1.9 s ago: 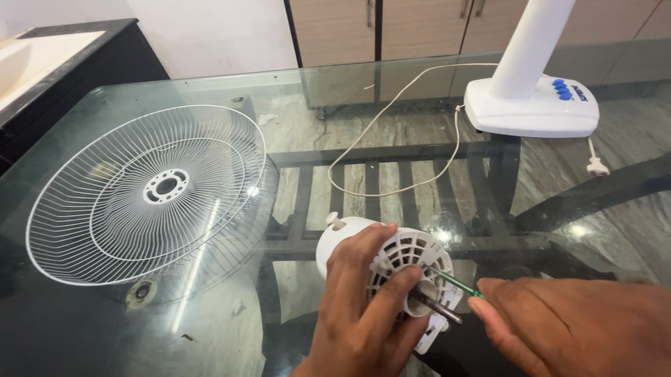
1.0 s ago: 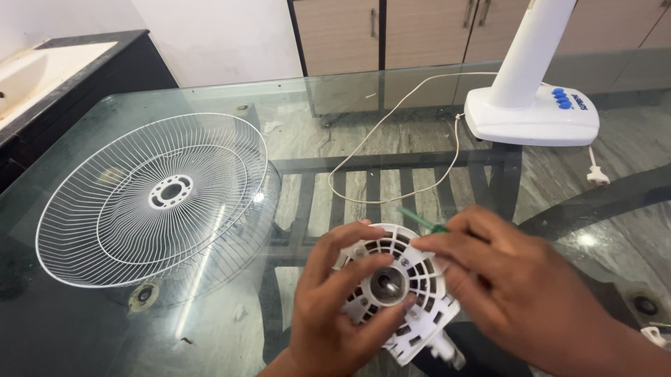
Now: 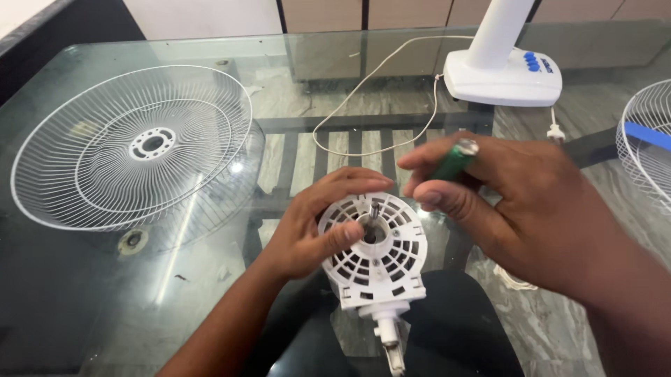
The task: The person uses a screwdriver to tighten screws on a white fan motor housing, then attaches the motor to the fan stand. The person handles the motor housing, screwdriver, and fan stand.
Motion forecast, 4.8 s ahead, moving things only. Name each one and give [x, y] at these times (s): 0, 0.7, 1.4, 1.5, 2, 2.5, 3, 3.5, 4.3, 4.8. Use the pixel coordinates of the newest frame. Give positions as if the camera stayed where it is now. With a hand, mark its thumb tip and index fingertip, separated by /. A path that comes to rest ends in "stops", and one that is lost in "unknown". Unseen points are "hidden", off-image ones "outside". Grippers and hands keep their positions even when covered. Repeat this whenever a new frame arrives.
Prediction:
green screwdriver: [447, 171] [410, 168] [399, 182] [398, 181] [398, 180] [408, 178] [406, 181] [408, 183] [409, 177] [404, 185]
left hand: [358, 232]/[383, 192] [418, 181]/[431, 123] [411, 177]/[398, 148] [412, 175]/[401, 144] [407, 181]/[401, 150] [404, 188]/[407, 153] [410, 166]/[418, 142] [389, 161]/[422, 160] [409, 158]/[443, 136] [418, 162]/[434, 144]
right hand: [419, 195]/[410, 161] [406, 210]/[409, 195] [412, 214]/[397, 199] [417, 210]/[394, 192] [414, 212]/[396, 193] [410, 215]/[392, 176] [415, 205]/[399, 192] [412, 216]/[405, 206] [412, 201]/[397, 176] [412, 207]/[399, 184]

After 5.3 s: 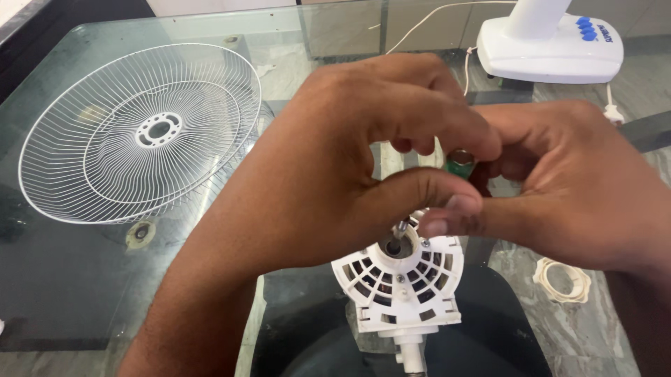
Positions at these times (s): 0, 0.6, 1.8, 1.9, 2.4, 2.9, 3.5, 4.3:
green screwdriver: [451, 188] [464, 206] [442, 191] [444, 198] [436, 186] [432, 191] [441, 213] [440, 210]
left hand: [470, 203]/[482, 165] [474, 210]/[515, 172] [401, 285]/[410, 232] [399, 280]/[409, 234] [398, 282]/[404, 234] [401, 285]/[409, 233] [399, 279]/[406, 229] [398, 281]/[402, 230]
right hand: [440, 224]/[434, 182] [454, 235]/[434, 206] [426, 225]/[402, 157] [433, 231]/[410, 169] [412, 230]/[416, 149] [437, 206]/[403, 142] [459, 214]/[422, 162] [454, 211]/[415, 174]

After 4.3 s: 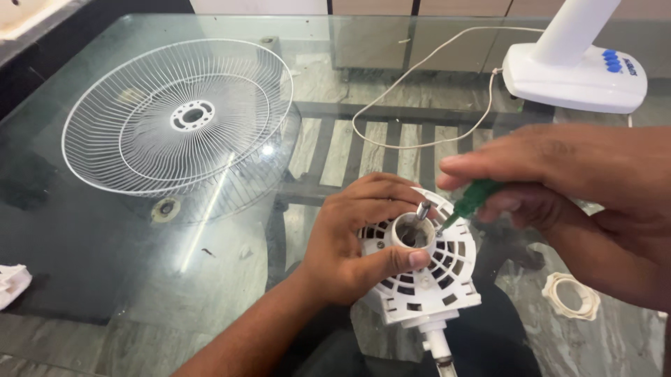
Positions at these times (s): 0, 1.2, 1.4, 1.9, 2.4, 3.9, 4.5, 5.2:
green screwdriver: [472, 198] [468, 192] [468, 194] [453, 191] [461, 185] [461, 195] [473, 196] [461, 185]
left hand: [424, 267]/[427, 221] [423, 266]/[429, 220] [425, 265]/[428, 220] [422, 263]/[428, 218] [424, 266]/[429, 222] [423, 266]/[430, 219] [423, 265]/[428, 220] [356, 214]/[420, 191]
right hand: [485, 200]/[450, 162] [467, 189]/[474, 168] [449, 198]/[503, 186] [460, 195]/[444, 151] [483, 176]/[475, 136] [469, 211]/[470, 175] [485, 202]/[491, 174] [472, 190]/[469, 151]

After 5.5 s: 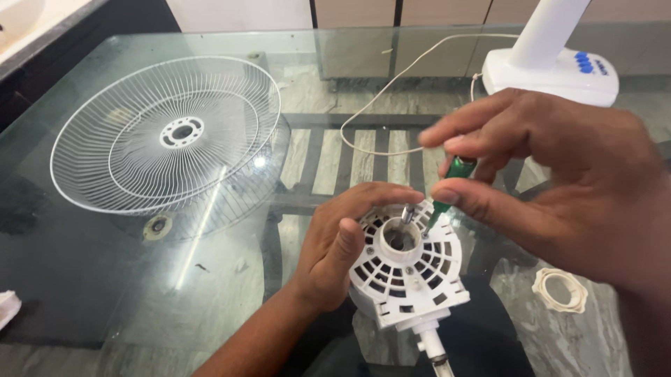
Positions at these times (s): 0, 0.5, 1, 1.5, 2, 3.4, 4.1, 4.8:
white fan motor housing: [405, 259] [409, 257] [406, 257] [408, 260] [411, 266] [359, 269] [362, 275] [365, 266]
green screwdriver: [450, 186] [443, 184] [449, 186] [448, 196] [463, 181] [469, 210] [476, 287] [468, 294]
left hand: [345, 218]/[413, 200] [348, 219]/[414, 205] [346, 213]/[413, 203] [418, 265]/[420, 225] [419, 269]/[421, 237] [354, 335]/[333, 217] [344, 294]/[388, 251] [372, 305]/[405, 252]
right hand: [446, 191]/[462, 150] [457, 203]/[443, 154] [449, 193]/[453, 148] [463, 208]/[470, 178] [457, 181]/[472, 138] [455, 235]/[485, 205] [473, 306]/[471, 276] [464, 314]/[461, 288]

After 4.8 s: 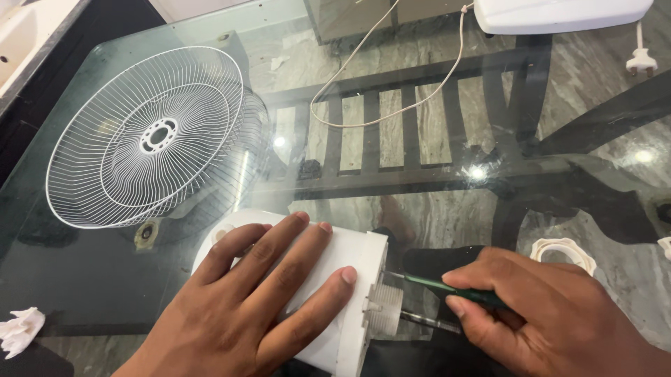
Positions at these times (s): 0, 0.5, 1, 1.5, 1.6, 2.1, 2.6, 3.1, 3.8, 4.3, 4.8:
green screwdriver: [462, 291] [451, 290] [446, 293] [454, 294] [453, 292] [441, 287] [453, 295] [452, 294] [445, 298] [451, 296] [451, 301]
left hand: [320, 333]/[350, 271] [316, 332]/[352, 283] [304, 316]/[337, 269] [315, 356]/[316, 236] [312, 353]/[317, 236] [315, 345]/[318, 231] [320, 363]/[324, 239] [323, 366]/[325, 237] [315, 355]/[325, 231] [333, 358]/[343, 238] [306, 367]/[355, 250]
right hand: [458, 316]/[456, 284] [431, 303]/[430, 281] [433, 307]/[425, 284] [444, 312]/[440, 277] [446, 312]/[436, 273] [437, 310]/[425, 272] [445, 308]/[440, 275] [444, 305]/[438, 277] [449, 316]/[438, 277] [451, 319]/[445, 283] [438, 305]/[437, 281]

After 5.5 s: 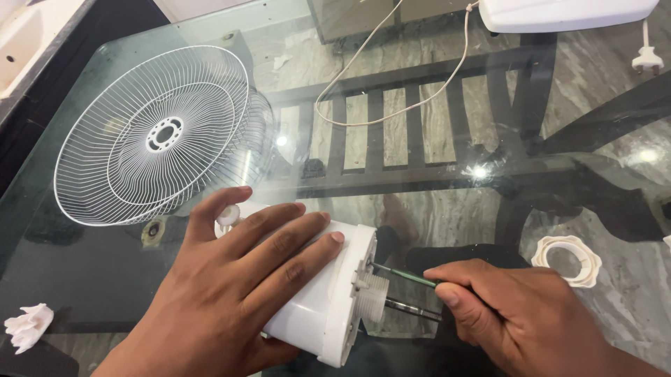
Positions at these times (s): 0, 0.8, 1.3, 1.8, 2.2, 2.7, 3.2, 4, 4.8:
left hand: [319, 343]/[337, 235] [305, 345]/[330, 233] [300, 336]/[329, 231] [297, 339]/[330, 234] [300, 340]/[330, 236] [308, 337]/[330, 233] [309, 338]/[329, 233] [306, 340]/[334, 234] [305, 345]/[333, 238]
right hand: [445, 301]/[438, 279] [456, 289]/[444, 267] [448, 286]/[443, 266] [446, 301]/[449, 276] [447, 300]/[450, 266] [442, 297]/[439, 279] [443, 281]/[438, 274] [448, 296]/[454, 258] [450, 297]/[456, 265]

